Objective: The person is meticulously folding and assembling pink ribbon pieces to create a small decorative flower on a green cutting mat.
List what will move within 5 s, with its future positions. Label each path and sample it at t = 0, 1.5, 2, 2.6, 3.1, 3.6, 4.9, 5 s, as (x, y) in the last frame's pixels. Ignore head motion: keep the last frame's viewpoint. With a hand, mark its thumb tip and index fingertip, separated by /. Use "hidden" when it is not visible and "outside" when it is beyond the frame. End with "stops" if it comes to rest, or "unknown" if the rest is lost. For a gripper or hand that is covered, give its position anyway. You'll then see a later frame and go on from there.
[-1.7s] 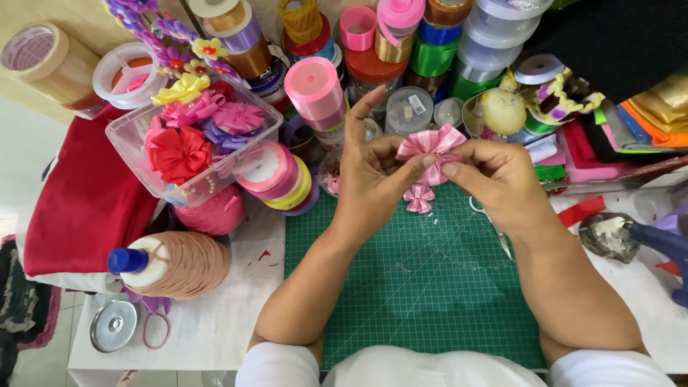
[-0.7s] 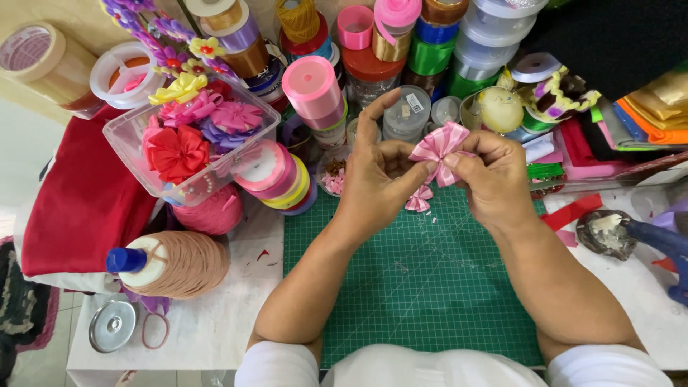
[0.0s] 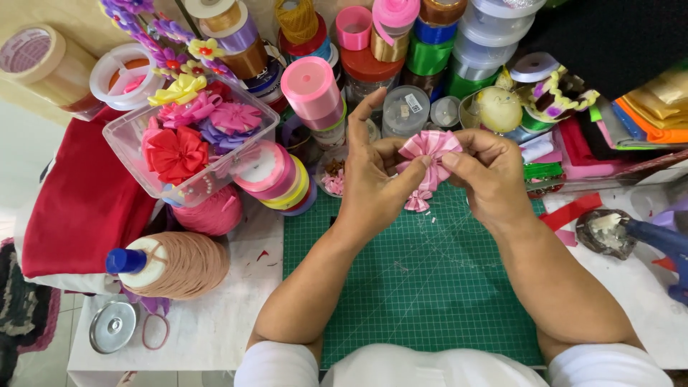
large pink ribbon flower: (429, 157) (440, 136) (433, 139) (434, 147) (428, 151) (420, 150) (426, 157) (426, 157)
sewing needle with thread: hidden hidden hidden hidden hidden (452, 150) (454, 166) (454, 166)
left hand: (425, 158)/(388, 94) (410, 139)/(364, 85) (417, 147)/(377, 96) (424, 153)/(385, 96) (418, 155)/(383, 99) (410, 154)/(375, 95) (421, 156)/(388, 92) (420, 155)/(388, 92)
right hand: (443, 156)/(441, 152) (452, 138)/(459, 142) (449, 155)/(433, 158) (437, 148)/(439, 150) (433, 159)/(437, 160) (467, 144)/(450, 146) (442, 172)/(436, 168) (441, 172)/(436, 168)

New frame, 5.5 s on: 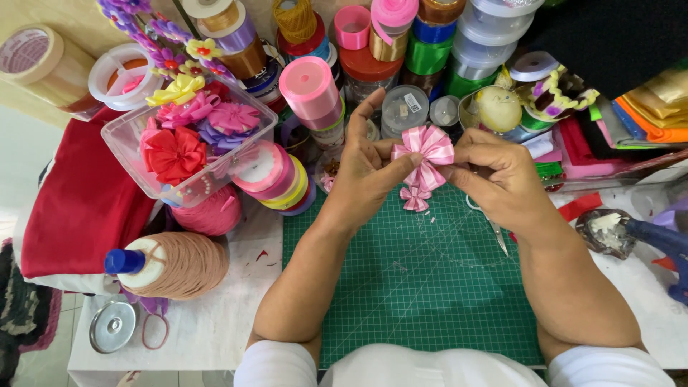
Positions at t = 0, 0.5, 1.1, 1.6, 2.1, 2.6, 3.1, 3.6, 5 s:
large pink ribbon flower: (424, 157) (425, 157) (424, 157) (423, 157) (423, 157) (426, 155) (428, 161) (429, 164) (414, 137)
sewing needle with thread: (451, 164) hidden hidden hidden hidden hidden hidden (437, 164) hidden
left hand: (418, 155)/(387, 92) (419, 156)/(387, 92) (419, 155)/(389, 92) (421, 156)/(387, 94) (422, 156)/(389, 96) (420, 157)/(389, 94) (426, 159)/(393, 97) (433, 162)/(402, 101) (410, 142)/(372, 88)
right hand: (439, 171)/(432, 164) (438, 170)/(432, 164) (438, 168)/(431, 159) (436, 168)/(433, 166) (434, 169)/(434, 168) (440, 161)/(440, 164) (445, 159)/(447, 147) (440, 161)/(445, 159) (557, 312)/(635, 300)

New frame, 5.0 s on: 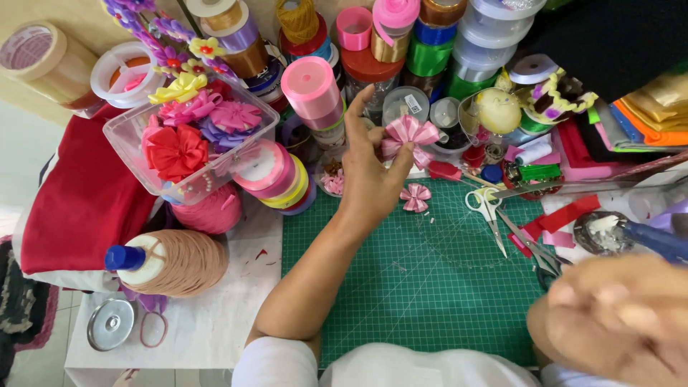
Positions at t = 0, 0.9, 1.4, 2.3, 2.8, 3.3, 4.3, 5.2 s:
large pink ribbon flower: (411, 140) (426, 146) (426, 146) (428, 148) (432, 152) (444, 158) (400, 128) (424, 144)
sewing needle with thread: hidden (435, 153) (433, 152) (437, 155) (440, 160) (454, 166) hidden (433, 154)
left hand: (406, 144)/(369, 91) (420, 150)/(376, 94) (421, 150)/(377, 94) (422, 154)/(384, 99) (436, 158)/(390, 104) (443, 168)/(404, 114) (396, 135)/(353, 94) (422, 150)/(368, 103)
right hand: (550, 314)/(626, 301) (449, 160)/(441, 150) (450, 161)/(439, 150) (446, 155)/(443, 154) (434, 164)/(447, 159) (464, 160)/(464, 157) (633, 335)/(626, 343) (442, 162)/(436, 154)

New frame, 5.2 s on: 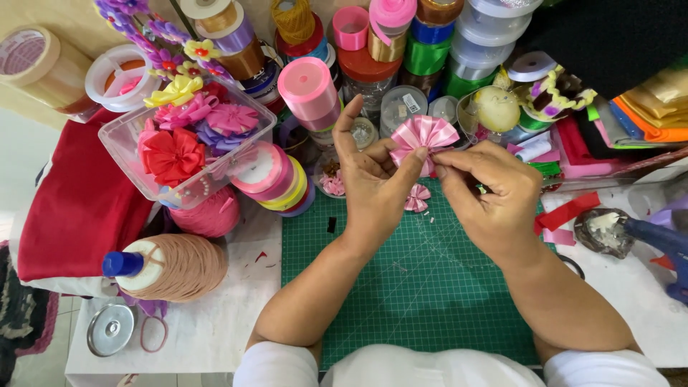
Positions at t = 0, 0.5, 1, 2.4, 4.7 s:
large pink ribbon flower: (424, 144) (426, 144) (425, 146) (429, 147) (452, 244)
left hand: (421, 150)/(366, 102) (425, 153)/(369, 103) (424, 153)/(373, 106) (426, 155)/(375, 107) (454, 252)/(434, 189)
right hand: (441, 162)/(435, 154) (443, 161)/(435, 155) (441, 161)/(435, 156) (438, 157)/(445, 162) (664, 141)/(664, 133)

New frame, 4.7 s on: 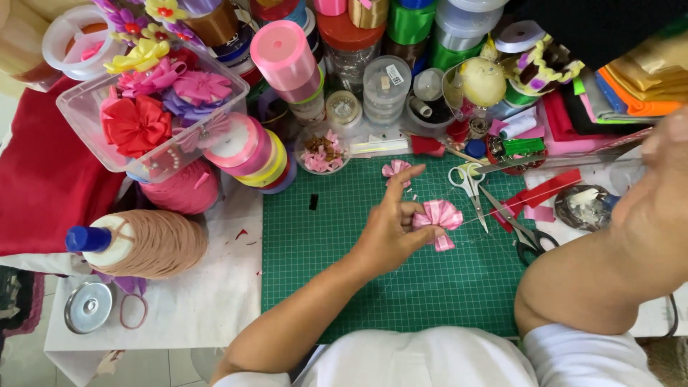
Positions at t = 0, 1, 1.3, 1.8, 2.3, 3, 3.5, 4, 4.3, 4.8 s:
large pink ribbon flower: (439, 221) (404, 190) (397, 172) (390, 123) (393, 104) (384, 104) (379, 104) (389, 102) stops
small white-handled scissors: (472, 191) (472, 191) (472, 191) (435, 216) (440, 219) (450, 209) (451, 210) (440, 162) (436, 160) (432, 162)
pale yellow strip: (471, 170) (471, 170) (471, 170) (445, 197) (432, 229) stops
left hand: (440, 230)/(422, 165) (406, 195)/(380, 160) (396, 174)/(370, 137) (374, 133)/(344, 91) (379, 116)/(340, 62) (377, 115)/(331, 59) (375, 114)/(329, 63) (384, 113)/(344, 64) stops
right hand: (657, 113)/(658, 105) (486, 84)/(492, 73) (485, 181)/(472, 176) (442, 227)/(435, 226) (452, 240)/(451, 237) (459, 235)/(467, 214) (472, 221)/(470, 210) (439, 185)/(465, 173) (438, 179)/(460, 168) (433, 182)/(456, 170)

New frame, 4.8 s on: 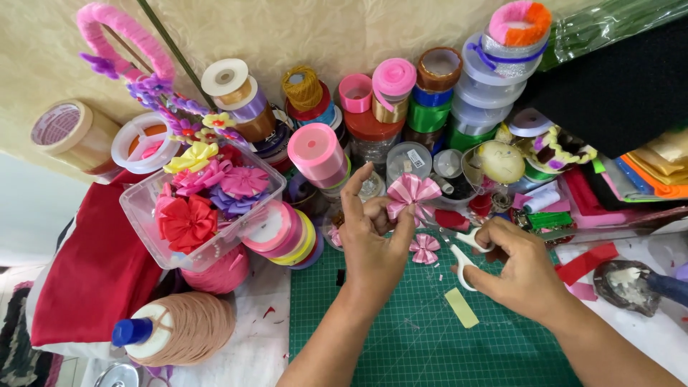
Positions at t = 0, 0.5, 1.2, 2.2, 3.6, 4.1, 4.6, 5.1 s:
large pink ribbon flower: (413, 199) (415, 199) (419, 201) (420, 202) (441, 260) (435, 279) (433, 277) (436, 287)
small white-handled scissors: (456, 244) (456, 245) (458, 244) (460, 240) (469, 323) stops
left hand: (409, 207)/(371, 167) (408, 209)/(373, 170) (411, 209)/(377, 171) (414, 209)/(379, 171) (440, 267)/(410, 229) (437, 284)/(409, 240) (432, 280)/(402, 239) (437, 285)/(413, 243)
right hand: (458, 265)/(481, 254) (456, 265)/(482, 256) (463, 272)/(484, 262) (469, 265)/(487, 269) (445, 265)/(452, 259) (443, 269)/(441, 272) (440, 270)/(439, 274) (437, 274)/(436, 273)

